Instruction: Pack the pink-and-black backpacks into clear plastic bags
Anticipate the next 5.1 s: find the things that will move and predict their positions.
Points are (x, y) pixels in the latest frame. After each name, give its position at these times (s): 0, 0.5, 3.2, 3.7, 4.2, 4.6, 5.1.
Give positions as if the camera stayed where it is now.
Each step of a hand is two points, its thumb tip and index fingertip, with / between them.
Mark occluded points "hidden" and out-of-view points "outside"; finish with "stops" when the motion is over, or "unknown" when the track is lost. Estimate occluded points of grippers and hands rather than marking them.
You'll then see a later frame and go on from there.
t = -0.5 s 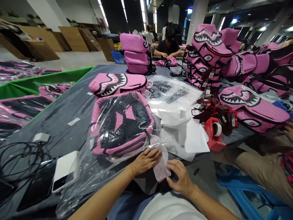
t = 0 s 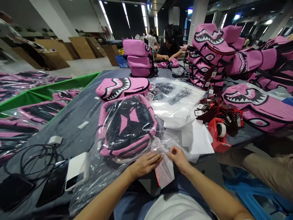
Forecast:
clear plastic bag: (123, 141) (123, 141) (132, 135) (132, 136) (131, 139) (133, 139) (131, 145)
left hand: (155, 162)/(162, 159) (158, 164)/(159, 165) unknown
right hand: (164, 154)/(170, 154) (165, 160)/(164, 163) (174, 129)/(172, 126) (173, 132)/(166, 128) (182, 142)/(180, 143) (180, 146)/(183, 142) (188, 155)/(190, 154)

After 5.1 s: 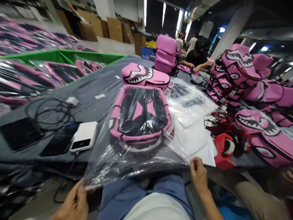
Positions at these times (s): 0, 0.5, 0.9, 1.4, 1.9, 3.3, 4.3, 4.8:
clear plastic bag: (140, 131) (144, 130) (146, 129) (143, 130) (140, 130) (143, 123) hidden hidden
right hand: (191, 160)/(192, 160) (189, 151)/(189, 158) (183, 147)/(186, 154) (181, 143)/(183, 149) (188, 152)/(187, 147) (188, 133)/(185, 135) (241, 158)/(240, 164) (236, 157)/(232, 162)

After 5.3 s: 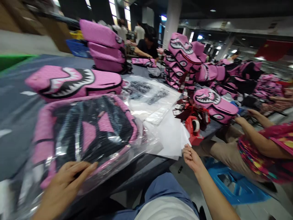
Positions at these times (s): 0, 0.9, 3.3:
left hand: (90, 167)/(96, 167) (97, 159)/(96, 170) (61, 182)/(67, 183)
right hand: (188, 142)/(190, 149) (118, 141)/(122, 135) (165, 148)/(167, 153)

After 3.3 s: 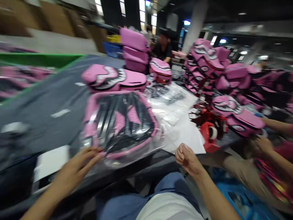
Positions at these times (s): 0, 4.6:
pink-and-black shark backpack: (115, 79) (144, 146)
left hand: (102, 157)/(103, 159) (93, 131)/(83, 134)
right hand: (183, 147)/(183, 152) (168, 125)/(165, 127)

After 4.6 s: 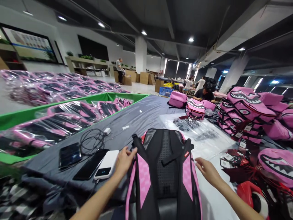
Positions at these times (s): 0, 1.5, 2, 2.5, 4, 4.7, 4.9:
pink-and-black shark backpack: (163, 180) (160, 168) (158, 175) (162, 169) (168, 176) (161, 172) (160, 168)
right hand: (193, 165)/(190, 167) (138, 147)/(140, 149) (137, 134)/(136, 131) (164, 187)/(166, 188) (192, 137)/(195, 137) (165, 135)/(167, 130) (167, 135)/(168, 130)

